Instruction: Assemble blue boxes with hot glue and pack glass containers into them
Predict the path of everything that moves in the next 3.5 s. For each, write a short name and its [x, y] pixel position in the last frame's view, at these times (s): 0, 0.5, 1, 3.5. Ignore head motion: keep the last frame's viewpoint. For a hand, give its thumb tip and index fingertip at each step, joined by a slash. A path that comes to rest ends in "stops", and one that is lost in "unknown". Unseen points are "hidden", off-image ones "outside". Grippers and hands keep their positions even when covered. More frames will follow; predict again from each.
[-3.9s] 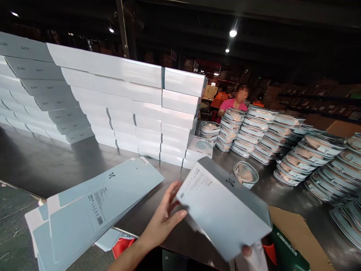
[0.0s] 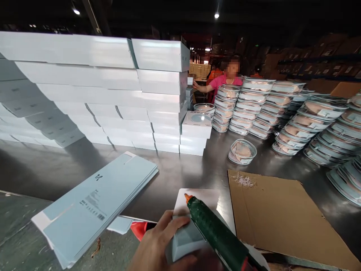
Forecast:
light blue cardboard box: [192, 233] [194, 234] [194, 244] [209, 210]
oval lidded glass container: [242, 152] [242, 152] [242, 152] [211, 198]
left hand: [186, 253]/[191, 221] [178, 252]/[181, 222] [170, 268]/[177, 232] [179, 231]/[186, 181]

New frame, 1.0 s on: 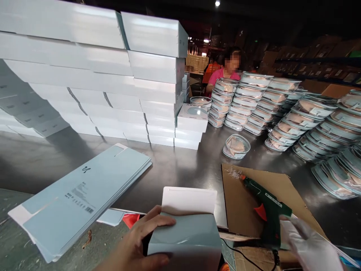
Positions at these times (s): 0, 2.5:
light blue cardboard box: [186, 233] [201, 201]
oval lidded glass container: [236, 147] [204, 190]
left hand: [161, 257]/[169, 223] [170, 222]/[179, 174]
right hand: [264, 224]/[265, 208] [234, 170]/[228, 162]

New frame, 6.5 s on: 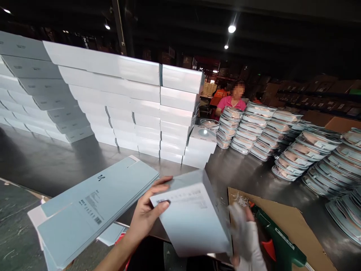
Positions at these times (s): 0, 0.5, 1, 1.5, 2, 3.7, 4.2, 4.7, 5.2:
green hot glue gun: [276, 239] [276, 239] [276, 239] [276, 239] [276, 239] [303, 250] [292, 244] [283, 239] [276, 235]
light blue cardboard box: [192, 215] [214, 129] [205, 128] stops
light blue cardboard box: [93, 207] [93, 207] [104, 196] [155, 233] [192, 266] [198, 257] [195, 250] [193, 256] [196, 269]
left hand: [173, 203]/[175, 194] [134, 199]/[139, 193] [112, 175]/[94, 176] [121, 216]/[106, 213] outside/[178, 233] outside/[182, 239] outside/[194, 240] outside/[177, 236] outside/[174, 251]
right hand: [224, 232]/[241, 201] [217, 146]/[226, 133] [205, 163]/[203, 150] [209, 234]/[212, 217] [216, 258]/[207, 236] outside/[278, 252] unknown

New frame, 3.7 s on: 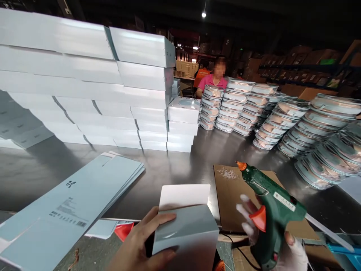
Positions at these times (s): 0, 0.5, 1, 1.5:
green hot glue gun: [274, 203] [266, 200] [260, 198] [254, 196]
light blue cardboard box: [185, 230] [178, 225] [179, 230] [185, 239]
left hand: [168, 250]/[171, 217] [174, 250]/[179, 217] [163, 247]/[166, 216] [160, 265]/[166, 229]

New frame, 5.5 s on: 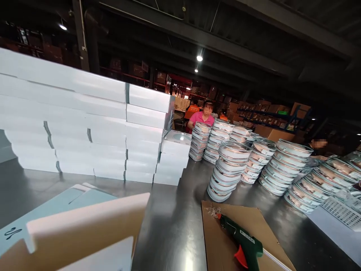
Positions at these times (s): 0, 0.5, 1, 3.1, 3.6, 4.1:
green hot glue gun: [243, 241] [243, 241] [243, 241] [195, 232] [220, 233] [237, 234]
light blue cardboard box: hidden hidden [170, 253] [181, 230] [177, 231] [176, 227]
oval lidded glass container: [235, 151] [235, 144] [200, 183] hidden hidden hidden

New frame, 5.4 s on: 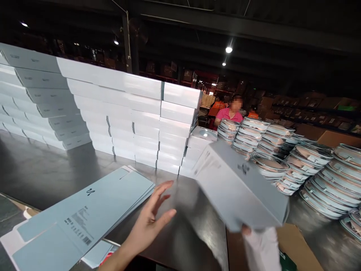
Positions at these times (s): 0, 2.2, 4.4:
green hot glue gun: [287, 261] [287, 261] outside
light blue cardboard box: [82, 215] [208, 222] outside

